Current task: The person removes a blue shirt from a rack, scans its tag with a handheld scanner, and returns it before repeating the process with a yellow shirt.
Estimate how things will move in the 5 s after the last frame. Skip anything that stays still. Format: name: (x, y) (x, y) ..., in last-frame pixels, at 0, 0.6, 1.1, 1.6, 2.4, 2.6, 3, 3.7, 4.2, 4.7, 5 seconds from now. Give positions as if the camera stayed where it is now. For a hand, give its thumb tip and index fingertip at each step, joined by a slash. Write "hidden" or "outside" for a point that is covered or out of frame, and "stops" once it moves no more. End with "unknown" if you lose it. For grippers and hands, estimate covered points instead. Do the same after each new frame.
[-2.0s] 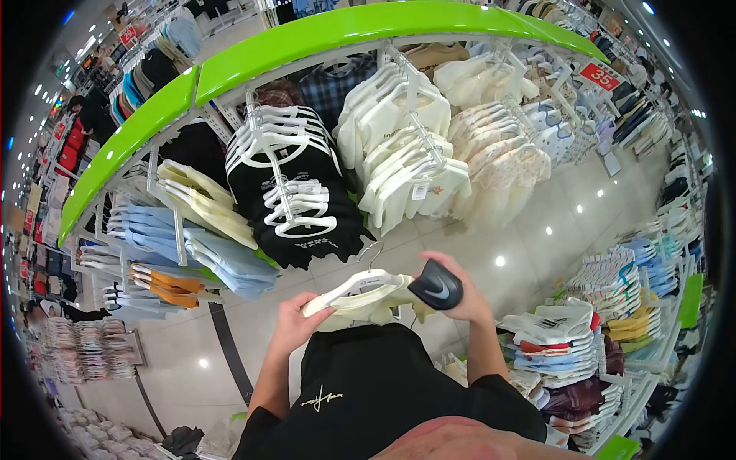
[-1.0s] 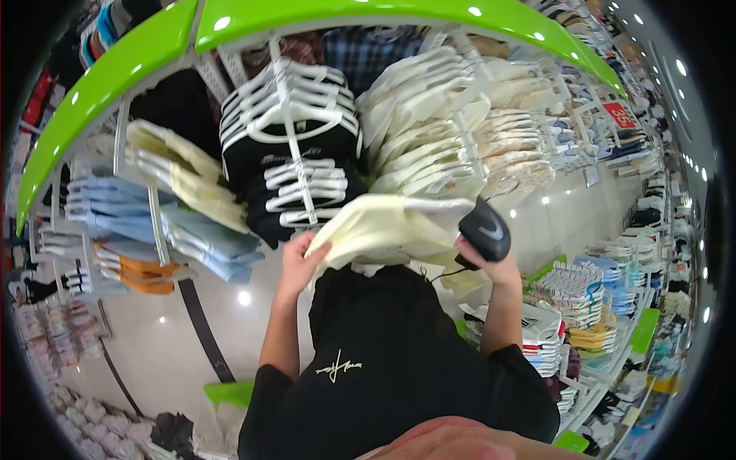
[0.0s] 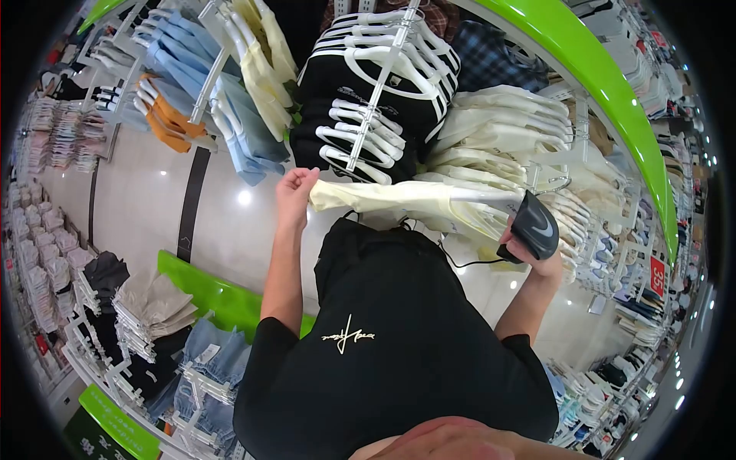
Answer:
pale yellow shirt on a white hanger: (420, 205) (378, 226) (368, 228) (373, 219) (371, 217) (368, 218) (380, 227) (375, 230) (367, 230) (364, 221) (357, 213)
black handheld barcode scanner: (534, 228) (484, 263) (470, 276) (479, 281) (469, 277) (465, 279) (455, 277) (450, 278) (452, 278) (459, 267) (465, 252)
left hand: (315, 172)/(313, 176) (313, 197)/(323, 209) (297, 193)/(307, 191) (294, 176)/(312, 176) (291, 177)/(308, 174) (288, 170)/(309, 171) (349, 159)/(354, 180) (309, 185)/(315, 191) (311, 198)/(318, 201) (295, 186)/(301, 185) (271, 171)/(277, 168)
right hand: (506, 247)/(511, 226) (458, 278)/(464, 251) (443, 289)/(450, 264) (452, 290)/(460, 266) (441, 287)/(454, 265) (437, 291)/(449, 266) (431, 291)/(441, 263) (428, 292)/(437, 265) (428, 290)/(437, 268) (434, 279)/(440, 258) (438, 263)/(440, 252)

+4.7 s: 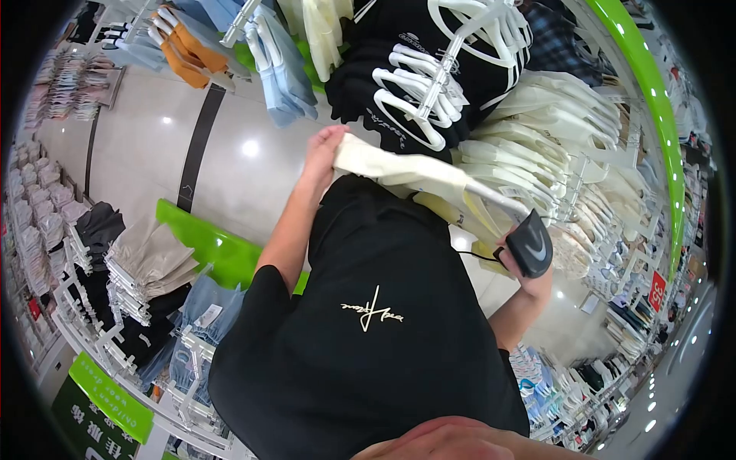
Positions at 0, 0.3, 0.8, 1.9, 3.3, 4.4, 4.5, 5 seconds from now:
pale yellow shirt on a white hanger: (428, 179) (429, 169) (417, 169) (416, 151) (406, 136) (428, 140) (429, 140) (435, 140)
black handheld barcode scanner: (529, 245) (538, 230) (506, 226) (514, 226) (497, 196) (538, 220) (541, 223) (546, 232)
left hand: (341, 130)/(348, 130) (320, 108)/(327, 105) (299, 96)/(309, 86) (342, 124)/(342, 113) (323, 94)/(320, 85) (352, 108)/(356, 98) (352, 108)/(357, 98) (359, 108)/(365, 97)
right hand: (501, 254)/(511, 232) (510, 238)/(512, 226) (485, 242)/(496, 220) (487, 225)/(496, 192) (477, 197)/(487, 187) (516, 208)/(534, 191) (519, 210)/(535, 195) (525, 219)/(536, 206)

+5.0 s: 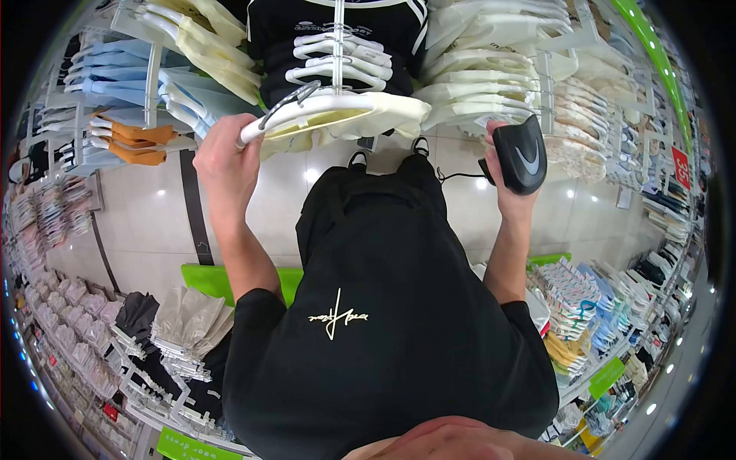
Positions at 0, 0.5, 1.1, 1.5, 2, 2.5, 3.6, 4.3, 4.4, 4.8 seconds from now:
pale yellow shirt on a white hanger: (343, 118) (343, 129) (355, 156) (361, 136) (396, 94) (386, 100) (417, 109) (418, 111) (417, 109) (410, 109)
black handheld barcode scanner: (520, 155) (513, 159) (395, 205) (526, 182) (553, 125) (545, 133) (578, 165) (565, 136) (563, 132) (544, 122)
left hand: (256, 131)/(252, 121) (260, 135)/(256, 128) (313, 151)/(308, 133) (334, 173)/(327, 134) (313, 156)/(316, 153) (289, 161)/(301, 150) (326, 140)/(347, 133) (302, 155)/(319, 151) (299, 153)/(319, 147) (318, 162)/(334, 151)
right hand: (490, 150)/(496, 131) (477, 158)/(487, 133) (420, 234)/(404, 190) (487, 213)/(487, 148) (520, 125)/(530, 109) (515, 134)/(522, 120) (552, 176)/(559, 134) (538, 140)/(550, 111) (537, 137)/(548, 110) (522, 129)/(524, 110)

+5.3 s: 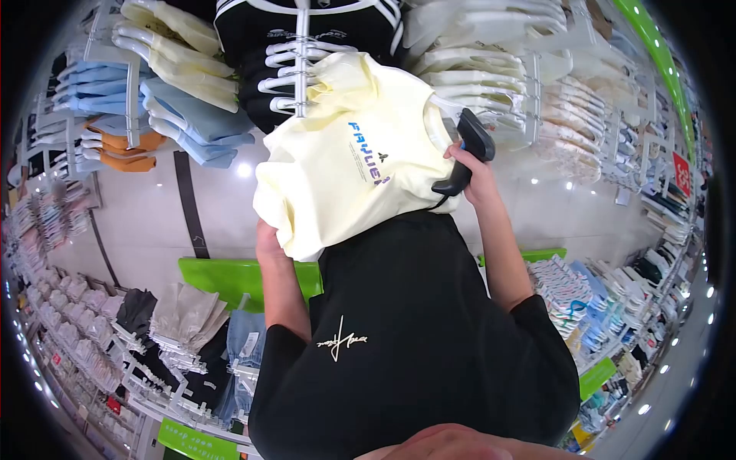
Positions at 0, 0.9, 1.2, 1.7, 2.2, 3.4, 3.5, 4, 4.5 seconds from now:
pale yellow shirt on a white hanger: (357, 155) (458, 193) (468, 207) (484, 210) (499, 215) (471, 222) (470, 221) (423, 209) (417, 214)
black handheld barcode scanner: (471, 143) hidden hidden hidden hidden hidden hidden (478, 206) (486, 211)
left hand: (276, 208)/(291, 178) (494, 263)/(514, 235) (495, 276)/(517, 250) (498, 275)/(516, 259) (502, 254)/(504, 242) (451, 266)/(446, 255) (446, 266)/(440, 259) (342, 259)/(340, 254) (325, 261)/(322, 258)
right hand: (454, 151)/(455, 147) (466, 192)/(452, 181) (476, 197)/(464, 186) (489, 200)/(478, 189) (495, 198)/(486, 187) (479, 203)/(463, 190) (478, 202)/(462, 189) (469, 218)/(462, 210) (472, 229)/(468, 217)

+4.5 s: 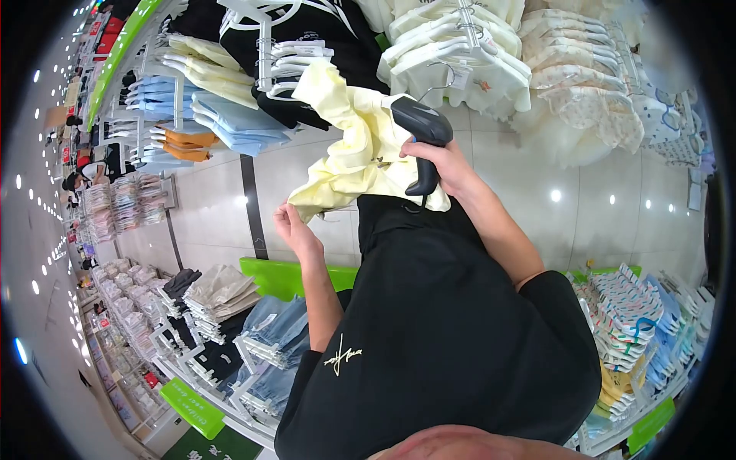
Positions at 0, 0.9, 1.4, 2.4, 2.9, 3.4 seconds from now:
pale yellow shirt on a white hanger: (359, 149) (373, 147) (388, 149) (390, 141) (386, 142) (345, 143)
black handheld barcode scanner: (423, 128) (449, 137) (468, 136) (472, 143) (449, 150) (418, 159)
left hand: (288, 205)/(289, 204) (310, 199)/(309, 191) (317, 195)/(317, 190) (422, 187)/(424, 172) (384, 191)/(382, 155) (374, 174)/(375, 147)
right hand: (406, 148)/(405, 139) (430, 168)/(431, 145) (448, 167)/(448, 146) (457, 173)/(453, 158) (432, 177)/(430, 149) (402, 189)/(398, 159)

